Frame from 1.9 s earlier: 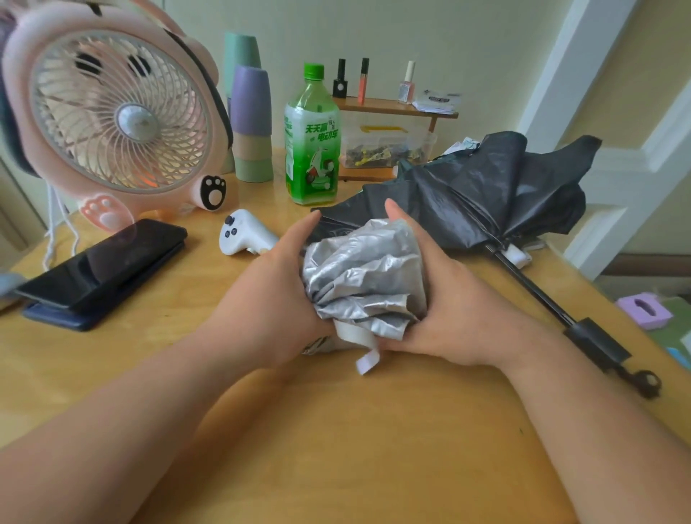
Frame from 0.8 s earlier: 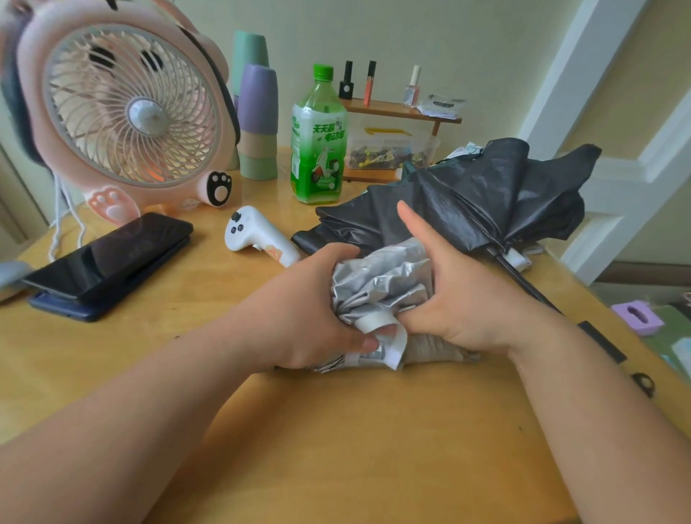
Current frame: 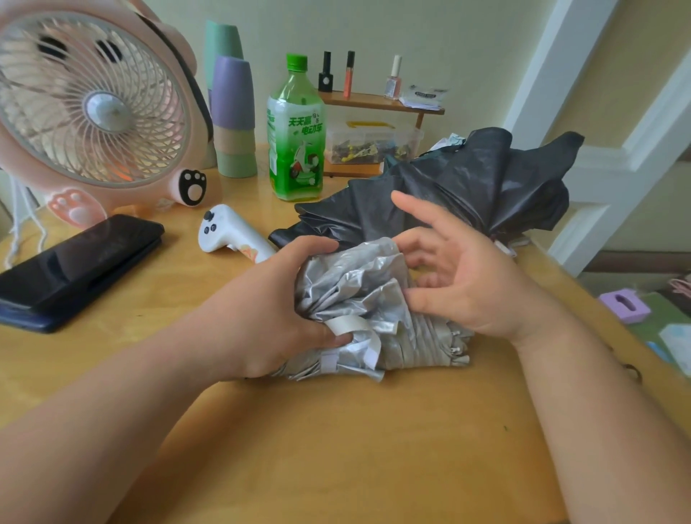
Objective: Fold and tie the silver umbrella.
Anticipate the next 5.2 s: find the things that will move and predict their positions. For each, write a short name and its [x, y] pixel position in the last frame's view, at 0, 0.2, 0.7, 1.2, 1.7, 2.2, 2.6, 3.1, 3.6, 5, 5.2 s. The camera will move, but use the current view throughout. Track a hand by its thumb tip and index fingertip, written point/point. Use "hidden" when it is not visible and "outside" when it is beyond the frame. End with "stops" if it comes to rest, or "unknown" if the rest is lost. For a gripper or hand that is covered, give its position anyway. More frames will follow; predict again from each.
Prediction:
silver folding umbrella: [362, 316] [365, 314] [356, 312] [352, 302] [363, 311] [345, 319] [348, 319] [357, 316] [379, 312] [392, 341] [396, 341]
left hand: [349, 335]/[338, 241] [349, 337]/[341, 240] [349, 340]/[343, 238] [347, 328]/[338, 235] [346, 309]/[341, 253] [337, 310]/[338, 244] [353, 315]/[334, 236] [322, 369]/[276, 296] [356, 344]/[306, 313] [379, 323]/[362, 293] [388, 310]/[365, 281]
right hand: [390, 298]/[395, 197] [404, 306]/[399, 198] [402, 261]/[353, 153] [366, 244]/[399, 167] [396, 255]/[382, 213] [330, 318]/[350, 312] [345, 298]/[360, 311] [362, 259]/[360, 267] [353, 239]/[360, 248] [365, 281]/[367, 285] [371, 277]/[377, 282]

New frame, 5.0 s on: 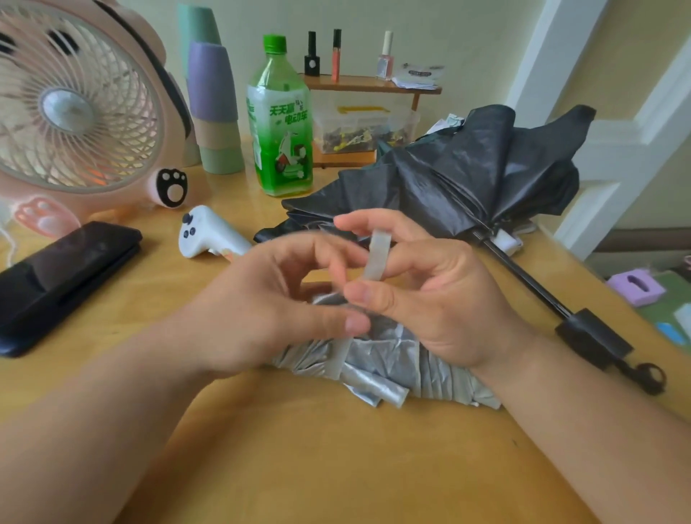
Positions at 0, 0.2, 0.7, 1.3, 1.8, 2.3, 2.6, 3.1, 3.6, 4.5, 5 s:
silver folding umbrella: [383, 357] [388, 355] [382, 345] [371, 350] [373, 348] [373, 335] [375, 331] [378, 332] [387, 329] [401, 353] [402, 345]
left hand: [368, 336]/[349, 302] [378, 321]/[353, 287] [343, 314]/[350, 318] [346, 304]/[346, 309] [354, 311]/[345, 312] [344, 295]/[340, 302] [349, 297]/[342, 309] [352, 283]/[336, 297] [376, 298]/[361, 312] [372, 324]/[369, 340] [368, 322]/[357, 332]
right hand: [351, 289]/[353, 293] [358, 284]/[363, 291] [417, 352]/[350, 264] [420, 340]/[366, 255] [343, 323]/[324, 254] [369, 286]/[381, 245] [388, 277]/[403, 238] [395, 410]/[368, 261] [385, 336]/[405, 249] [433, 373]/[440, 355] [436, 328]/[421, 306]

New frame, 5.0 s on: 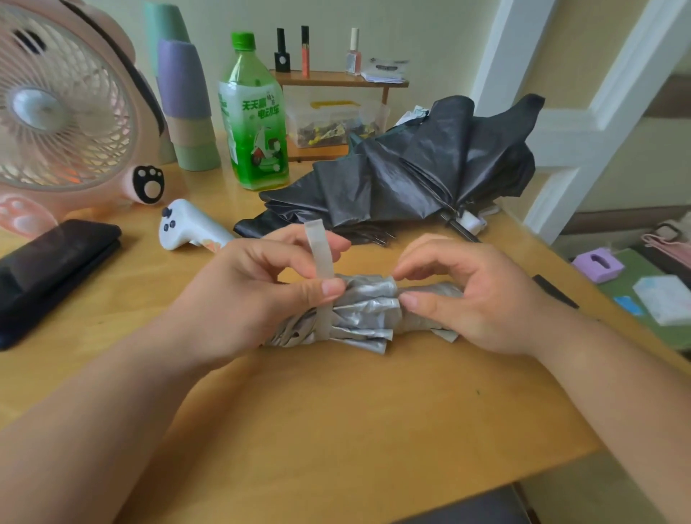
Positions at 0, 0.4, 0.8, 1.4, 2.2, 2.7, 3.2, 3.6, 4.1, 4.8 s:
silver folding umbrella: [373, 311] [362, 311] [361, 310] [354, 309] [359, 310] [365, 307] [366, 309] [362, 318] [374, 313] [368, 315]
left hand: [340, 289]/[331, 301] [340, 288]/[326, 300] [339, 283]/[328, 294] [340, 281]/[329, 291] [346, 282]/[328, 295] [343, 277]/[332, 288] [342, 281]/[322, 295] [338, 277]/[318, 298] [336, 322]/[341, 327] [344, 339]/[341, 336]
right hand: [403, 295]/[390, 278] [402, 299]/[382, 286] [399, 293]/[377, 275] [332, 276]/[344, 264] [370, 269]/[346, 252] [383, 276]/[377, 262] [386, 252]/[367, 237] [389, 378]/[353, 259] [418, 321]/[412, 297] [379, 306]/[395, 302]

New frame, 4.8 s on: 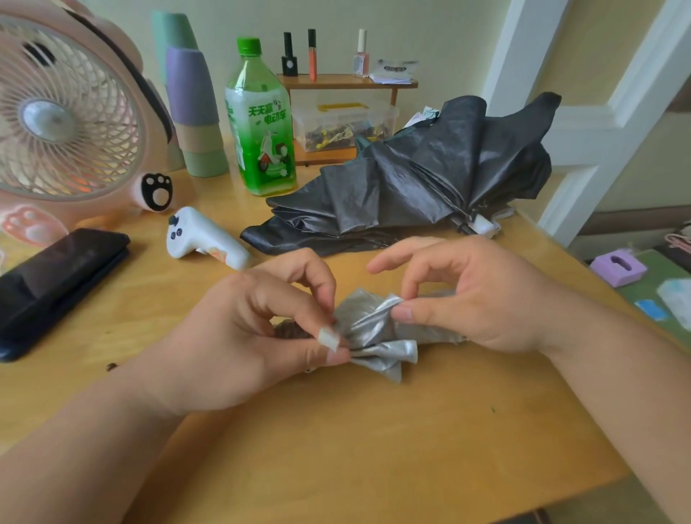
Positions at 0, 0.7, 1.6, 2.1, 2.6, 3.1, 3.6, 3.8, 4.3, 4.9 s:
silver folding umbrella: [376, 330] [377, 337] [373, 339] [380, 334] [376, 339] [383, 334] [368, 330] [363, 299] [360, 282] [362, 321]
left hand: [350, 356]/[347, 352] [350, 357]/[341, 359] [348, 355]/[334, 359] [353, 344]/[323, 349] [352, 342]/[331, 343] [345, 317]/[328, 328] [349, 317]/[332, 322] [324, 322]/[328, 323] [320, 298]/[320, 310] [323, 341]/[327, 350]
right hand: [387, 318]/[405, 315] [414, 322]/[391, 292] [346, 329]/[340, 292] [368, 304]/[381, 314] [370, 318]/[383, 311] [398, 310]/[398, 313] [356, 370]/[394, 326] [338, 335]/[395, 292] [349, 279]/[398, 275] [344, 327]/[341, 270]

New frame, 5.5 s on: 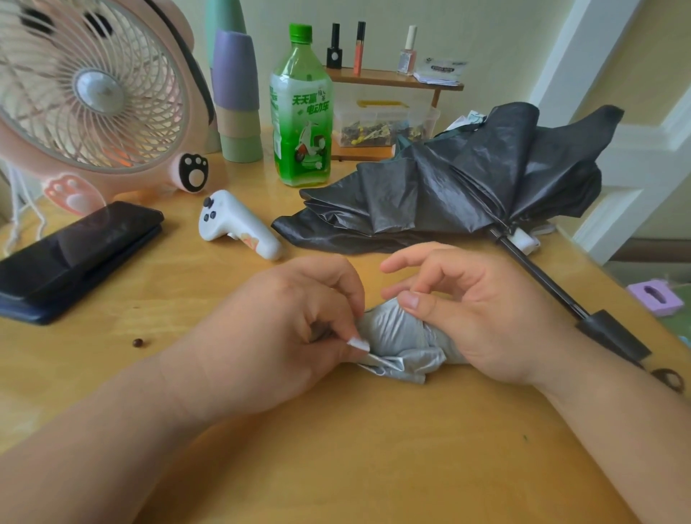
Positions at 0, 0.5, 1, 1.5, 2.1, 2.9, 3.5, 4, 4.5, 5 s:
silver folding umbrella: [399, 341] [398, 360] [396, 369] [396, 368] [382, 364] [378, 360] [390, 306] [241, 340] [257, 370] [275, 368]
left hand: [357, 350]/[353, 357] [364, 380]/[353, 373] [370, 377]/[358, 378] [369, 360]/[368, 364] [377, 326]/[362, 331] [349, 314]/[345, 302] [282, 227]/[285, 254] [320, 247]/[319, 260] [362, 316]/[311, 324] [387, 301]/[339, 312]
right hand: [400, 299]/[414, 313] [368, 349]/[387, 345] [371, 350]/[391, 355] [372, 346]/[391, 348] [374, 355]/[378, 340] [375, 363]/[386, 337] [350, 320]/[339, 292] [269, 277]/[293, 303] [331, 181]/[345, 234] [344, 184]/[366, 226]

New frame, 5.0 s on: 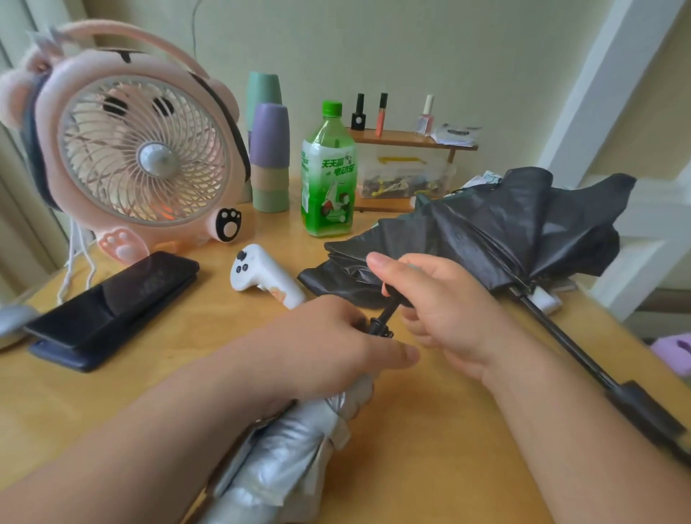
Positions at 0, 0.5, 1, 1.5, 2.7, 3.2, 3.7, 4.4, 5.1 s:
silver folding umbrella: [302, 432] [328, 388] [367, 357] [371, 368] [389, 374] [389, 289] [364, 288] [288, 250] [262, 296]
left hand: [413, 370]/[365, 375] [372, 252]/[384, 323] [315, 224]/[337, 219] [276, 214]/[279, 201] [332, 262]/[349, 243] [423, 367]/[390, 341] [341, 373]/[358, 369] [298, 235]/[320, 228] [272, 224]/[279, 226]
right hand: [372, 253]/[391, 290] [376, 240]/[362, 257] [315, 325]/[328, 338] [326, 315]/[322, 336] [344, 276]/[338, 317] [371, 254]/[366, 268] [390, 235]/[345, 262] [400, 217]/[365, 246] [285, 420]/[319, 406]

